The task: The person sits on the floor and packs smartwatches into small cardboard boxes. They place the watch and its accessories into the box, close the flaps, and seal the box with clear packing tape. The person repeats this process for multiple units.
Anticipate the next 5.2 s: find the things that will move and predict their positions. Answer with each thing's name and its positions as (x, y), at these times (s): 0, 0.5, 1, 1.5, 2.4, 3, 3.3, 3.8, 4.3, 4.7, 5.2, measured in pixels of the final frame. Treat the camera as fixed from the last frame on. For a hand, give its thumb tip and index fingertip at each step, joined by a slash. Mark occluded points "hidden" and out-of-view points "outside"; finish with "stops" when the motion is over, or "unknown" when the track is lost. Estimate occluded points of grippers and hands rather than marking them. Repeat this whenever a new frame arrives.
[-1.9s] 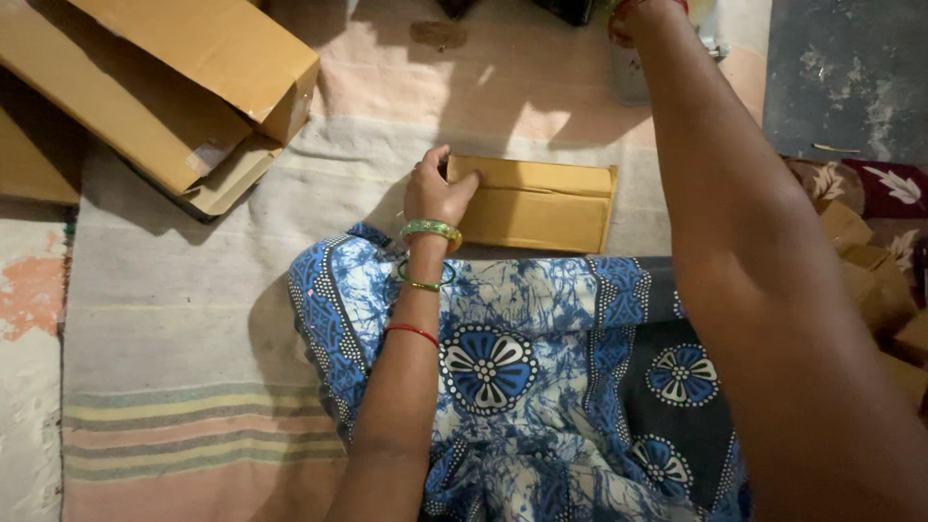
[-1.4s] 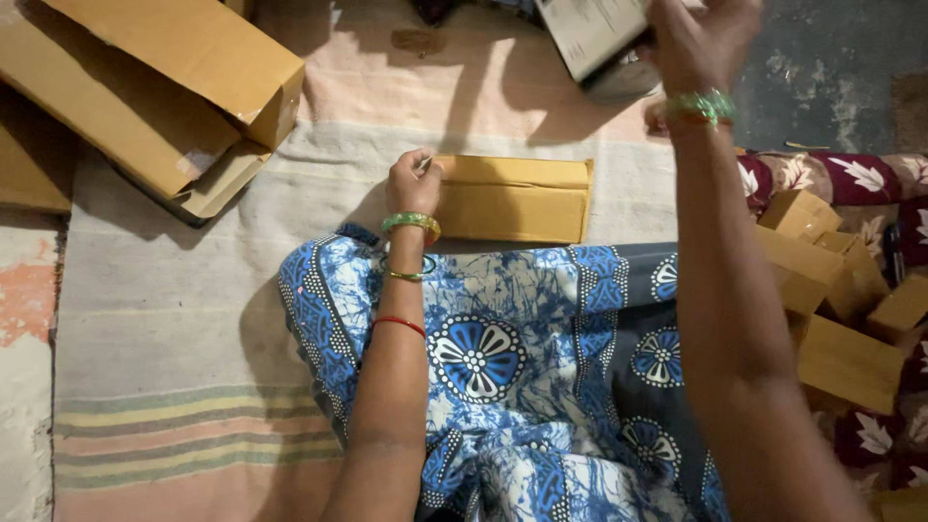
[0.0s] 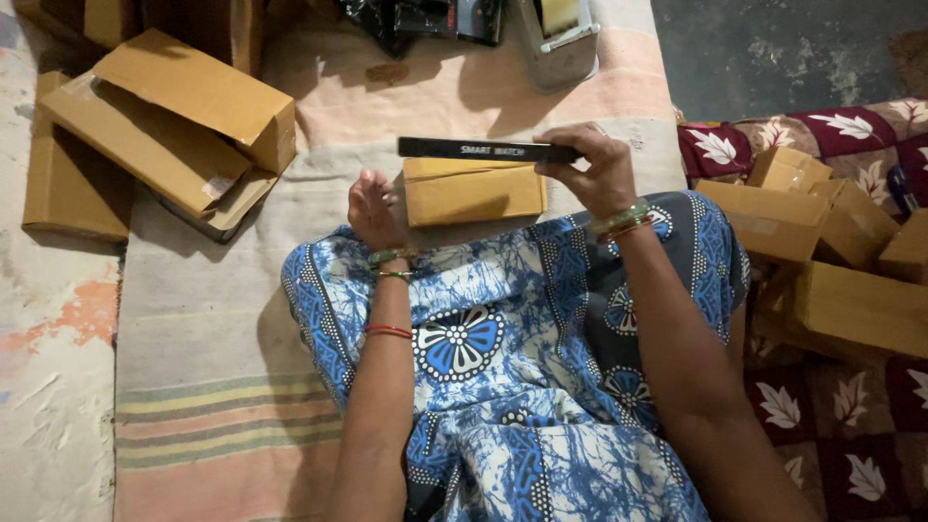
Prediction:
black smartwatch box: (486, 149) (468, 189) (464, 141) (456, 130) (449, 137) (476, 119) (490, 116) (490, 125) (487, 125) (447, 111) (431, 131)
white tray with orange-strap watch and accessories: hidden hidden hidden hidden (484, 191) (454, 164) (428, 164) (330, 141) (332, 137) (403, 151) (406, 154)
left hand: (371, 178)/(379, 177) (418, 181)/(404, 173) (438, 169)/(436, 150) (451, 157)/(447, 129) (450, 164)/(440, 127) (431, 160)/(447, 144) (392, 146)/(420, 129) (310, 150)/(319, 112) (303, 146)/(318, 105) (374, 141)/(400, 117) (381, 138)/(415, 113)
right hand: (534, 176)/(535, 146) (501, 240)/(490, 165) (489, 199)/(487, 132) (478, 180)/(481, 135) (477, 183)/(476, 148) (501, 148)/(488, 140) (531, 122)/(504, 128) (536, 120)/(495, 127) (533, 124)/(492, 130) (470, 175)/(472, 131) (447, 195)/(448, 139)

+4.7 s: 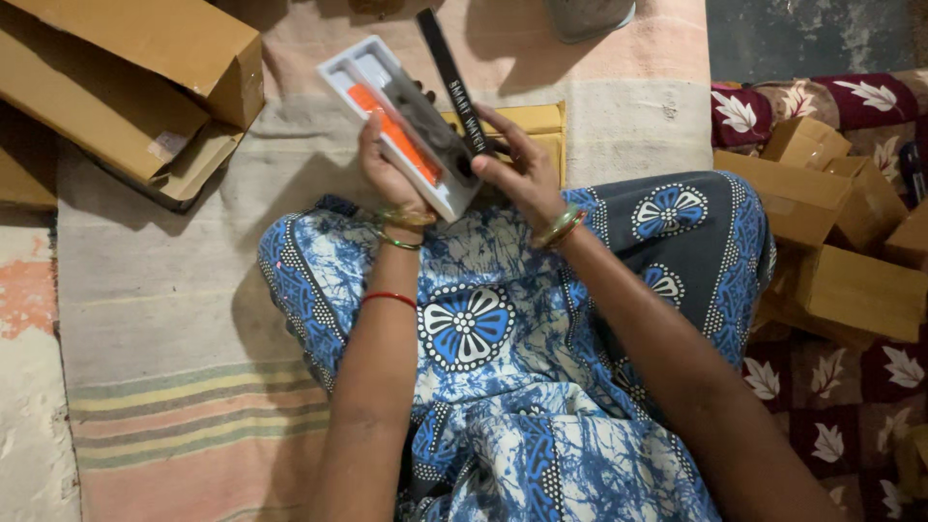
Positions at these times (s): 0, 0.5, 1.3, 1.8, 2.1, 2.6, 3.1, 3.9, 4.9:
small brown cardboard box: (522, 133) (522, 133) (522, 133) (522, 133) (482, 162) (478, 148) (401, 173) (354, 170) (467, 197)
black smartwatch box: (454, 87) (435, 112) (421, 124) (430, 109) (585, 60) (678, 46) (677, 57) (522, 90) (503, 125)
left hand: (365, 118)/(394, 88) (374, 117)/(414, 86) (416, 118)/(441, 101) (383, 109)/(392, 90) (420, 159)/(407, 161) (420, 152)/(428, 107) (296, 167)/(290, 162) (270, 173)/(298, 163) (449, 239)/(435, 239)
right hand: (479, 167)/(481, 112) (453, 190)/(456, 123) (446, 210)/(443, 137) (508, 137)/(506, 118) (616, 95)/(620, 76) (698, 80)/(708, 61) (700, 88)/(709, 75) (581, 119)/(587, 100) (547, 140)/(564, 118)

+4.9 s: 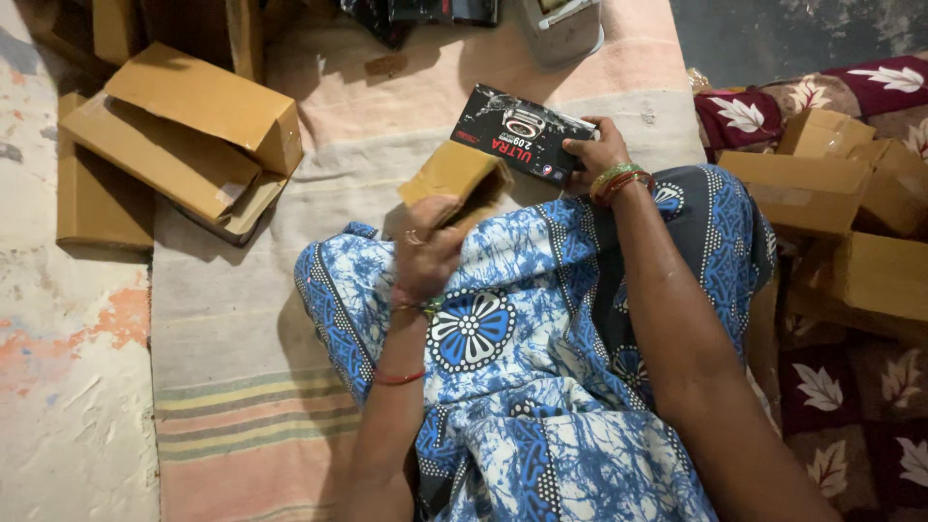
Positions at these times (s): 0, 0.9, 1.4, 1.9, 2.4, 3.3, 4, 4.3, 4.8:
small brown cardboard box: (455, 186) (165, 268) (203, 274) stops
small brown cardboard box: (162, 157) (162, 157) (159, 159) (95, 161) (420, 191) (462, 181) (474, 175) (475, 171) (461, 154)
black smartwatch box: (522, 135) (526, 130) (523, 137) (518, 134) (580, 81) (576, 105) (543, 126) (542, 141) (474, 166)
left hand: (460, 232)/(446, 232) (249, 246)/(243, 244) (232, 187)/(216, 221) (223, 203)/(215, 204) (424, 179)/(375, 131) (458, 170)/(441, 140) (450, 177)/(442, 121) (445, 191)/(459, 133) (460, 181)/(459, 137)
right hand: (564, 142)/(580, 120) (570, 140)/(583, 117) (566, 144)/(579, 122) (558, 143)/(573, 121) (634, 85)/(661, 73) (709, 94)/(730, 59) (622, 111)/(647, 57) (623, 133)/(617, 90) (502, 150)/(462, 146)

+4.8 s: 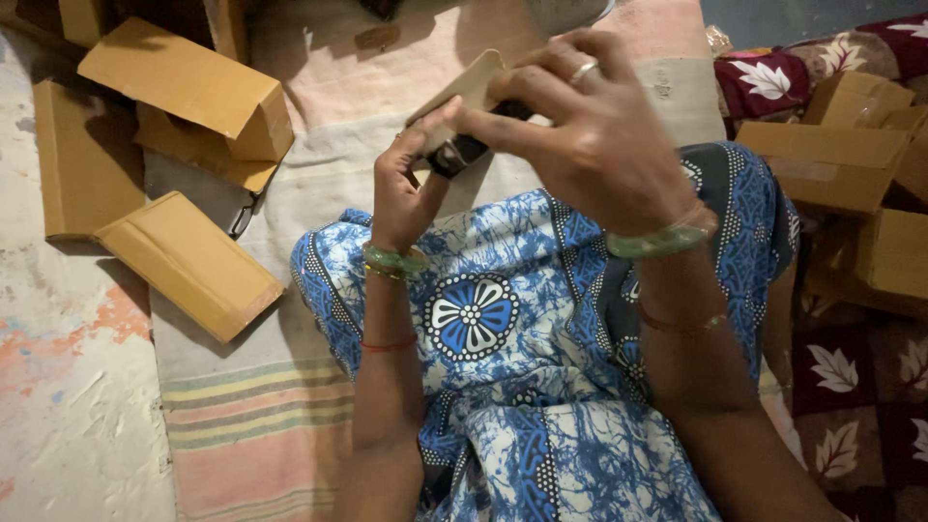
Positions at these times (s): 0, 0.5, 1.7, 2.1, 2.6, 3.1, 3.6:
small brown cardboard box: (457, 128) (448, 116) (429, 103) (432, 104) (437, 100) (416, 99) (431, 99)
black smartwatch box: (471, 141) (456, 117) hidden hidden hidden hidden hidden
left hand: (457, 156)/(456, 108) (400, 146)/(407, 89) (425, 132)/(418, 106) (436, 128)/(434, 108) (443, 128)/(438, 107) (440, 123)/(398, 90) (444, 108)/(416, 81)
right hand: (502, 122)/(458, 118) (515, 62)/(509, 43) (487, 78)/(487, 42) (491, 84)/(489, 54) (494, 77)/(483, 64) (467, 93)/(463, 74) (484, 95)/(467, 71)

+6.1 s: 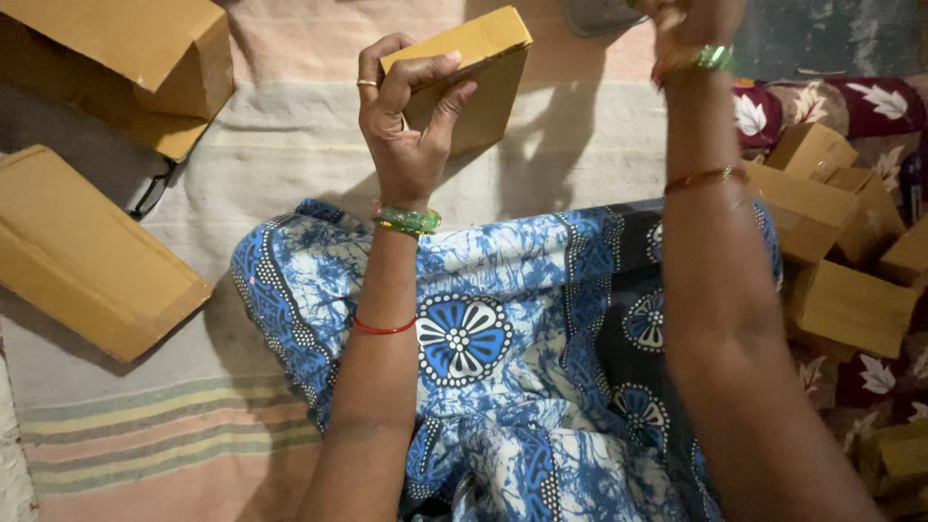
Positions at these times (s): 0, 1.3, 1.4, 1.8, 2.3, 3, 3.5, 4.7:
small brown cardboard box: (464, 84) (471, 148) (471, 161) (466, 175) (466, 157) (466, 175) (464, 169) (470, 123)
strip of clear tape: hidden (495, 128) (476, 138) (474, 127) (470, 114) hidden hidden hidden
left hand: (474, 87)/(452, 64) (464, 135)/(448, 101) (464, 146)/(453, 104) (462, 140)/(446, 112) (445, 109)/(435, 95) (425, 119)/(432, 99) (453, 158)/(409, 106) (411, 147)/(386, 106)

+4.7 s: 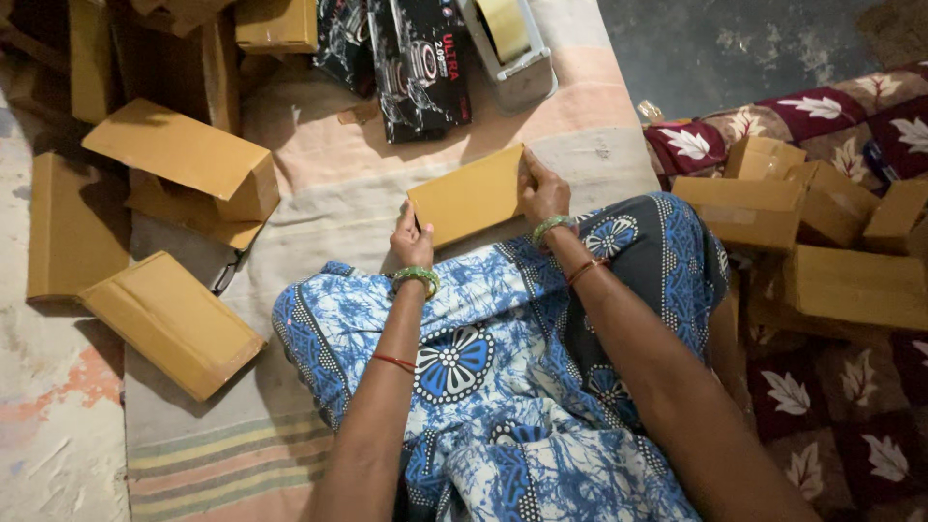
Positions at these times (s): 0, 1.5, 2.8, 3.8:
small brown cardboard box: (468, 196) (449, 183) (440, 207) (456, 203)
left hand: (429, 223)/(406, 197) (380, 220)/(366, 197) (389, 201)/(374, 203) (397, 214)/(397, 214)
right hand: (528, 178)/(525, 147) (511, 149)/(532, 124) (460, 208)/(507, 167) (502, 188)/(516, 157)

